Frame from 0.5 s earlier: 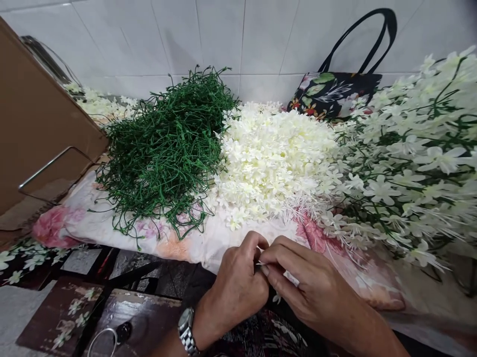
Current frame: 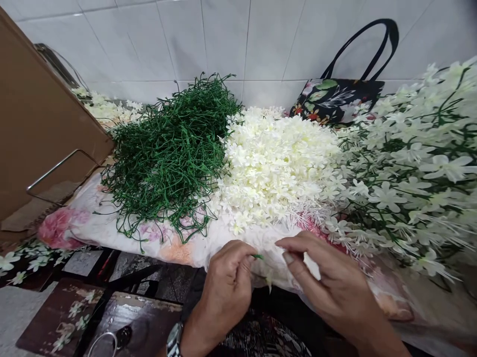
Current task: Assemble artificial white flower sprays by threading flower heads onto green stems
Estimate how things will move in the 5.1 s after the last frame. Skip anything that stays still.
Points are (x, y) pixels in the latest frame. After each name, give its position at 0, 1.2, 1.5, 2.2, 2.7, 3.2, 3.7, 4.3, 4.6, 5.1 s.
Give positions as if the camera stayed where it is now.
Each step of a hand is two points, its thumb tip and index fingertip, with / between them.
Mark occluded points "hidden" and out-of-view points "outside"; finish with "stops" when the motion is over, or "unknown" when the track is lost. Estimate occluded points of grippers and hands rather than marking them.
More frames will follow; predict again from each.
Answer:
green stem with white blossom: (261, 263) (228, 294) (233, 299) (235, 297) (251, 300) (258, 303) (255, 303) (246, 300) (245, 303) (245, 304)
small white flower head: (291, 254) (253, 247) (256, 257) (256, 256) (279, 252) (278, 262) (275, 261) (271, 259) stops
left hand: (246, 256)/(258, 267) (254, 246)/(245, 247) (257, 256)/(247, 256) (253, 252)/(249, 255) (254, 252)/(267, 257) (271, 262)/(288, 273) (264, 256)/(268, 264) (265, 257)/(263, 265) (264, 255)/(264, 264) (262, 255)/(263, 263)
right hand: (289, 256)/(278, 253) (272, 252)/(272, 251) (271, 263)/(266, 266) (261, 268)/(260, 246) (288, 251)/(287, 259) (287, 261)/(288, 270) (286, 261)/(283, 267) (280, 261)/(277, 269) (276, 258)/(276, 268) (273, 254)/(272, 261)

